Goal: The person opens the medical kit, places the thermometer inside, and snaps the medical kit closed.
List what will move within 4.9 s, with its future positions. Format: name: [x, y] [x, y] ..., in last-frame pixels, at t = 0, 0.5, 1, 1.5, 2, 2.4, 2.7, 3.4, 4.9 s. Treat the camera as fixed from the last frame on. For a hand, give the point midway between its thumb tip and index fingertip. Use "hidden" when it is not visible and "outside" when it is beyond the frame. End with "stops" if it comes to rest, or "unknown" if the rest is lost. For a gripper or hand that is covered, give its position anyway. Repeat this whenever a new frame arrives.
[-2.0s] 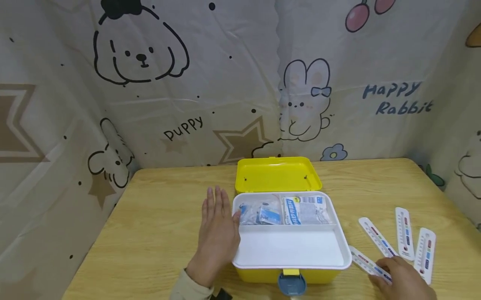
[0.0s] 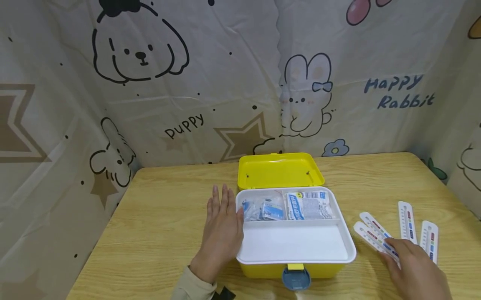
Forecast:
white thermometer: [378, 242] [379, 230] [373, 219] [364, 209] [354, 205] [332, 211] [314, 219] [297, 236] [295, 253]
right hand: [378, 245] [376, 232] [369, 217] [363, 210] [353, 207] [329, 212] [313, 220] [291, 234] [296, 241]

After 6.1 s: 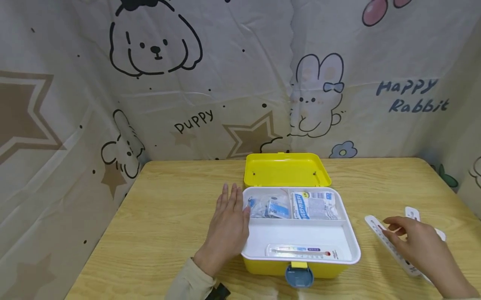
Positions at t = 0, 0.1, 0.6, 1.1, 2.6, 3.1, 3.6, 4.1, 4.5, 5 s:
white thermometer: [392, 245] [392, 245] [391, 243] [391, 241] [387, 237] [382, 232] [378, 223] [374, 214] [366, 203] [366, 197]
right hand: [379, 225] [379, 226] [377, 229] [379, 233] [379, 238] [374, 230] [371, 221] [368, 214] [360, 205] [361, 200]

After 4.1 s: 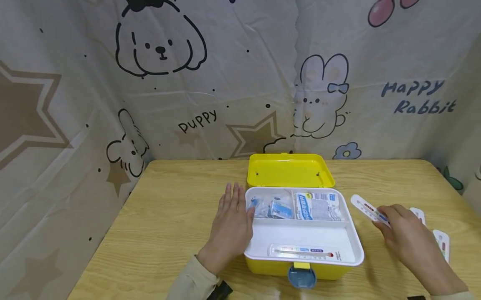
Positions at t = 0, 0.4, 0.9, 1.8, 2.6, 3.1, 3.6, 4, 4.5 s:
white thermometer: [378, 216] [370, 205] [370, 199] [324, 218] [305, 247] stops
right hand: [372, 216] [363, 207] [364, 202] [320, 220] [300, 246] [296, 249] [295, 249] [290, 252] [308, 233]

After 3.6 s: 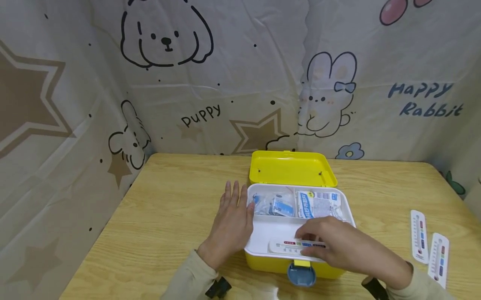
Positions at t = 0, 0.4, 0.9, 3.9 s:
right hand: [295, 246] [290, 249] [309, 231] unknown

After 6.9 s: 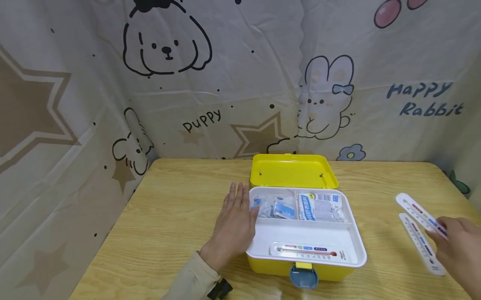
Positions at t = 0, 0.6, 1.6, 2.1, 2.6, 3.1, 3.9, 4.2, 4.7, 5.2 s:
white thermometer: [427, 220] [396, 210] [348, 209] [338, 214] [322, 227] [312, 235] [309, 237] stops
right hand: [431, 222] [399, 215] [351, 213] [339, 217] [322, 230] [310, 233] [307, 236] [306, 236] [306, 235] [353, 214]

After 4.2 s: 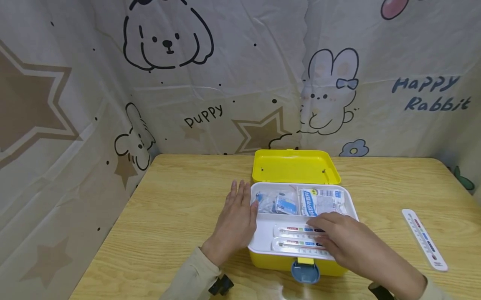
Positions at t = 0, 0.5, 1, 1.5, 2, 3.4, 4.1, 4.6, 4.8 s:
white thermometer: [425, 239] [425, 239] [425, 239] [425, 239] [424, 240] [416, 226] [407, 219] [402, 218] [400, 220]
right hand: [308, 231] [308, 231] [356, 210] [405, 207] [421, 224] [415, 236] [404, 222] [399, 223] [396, 224]

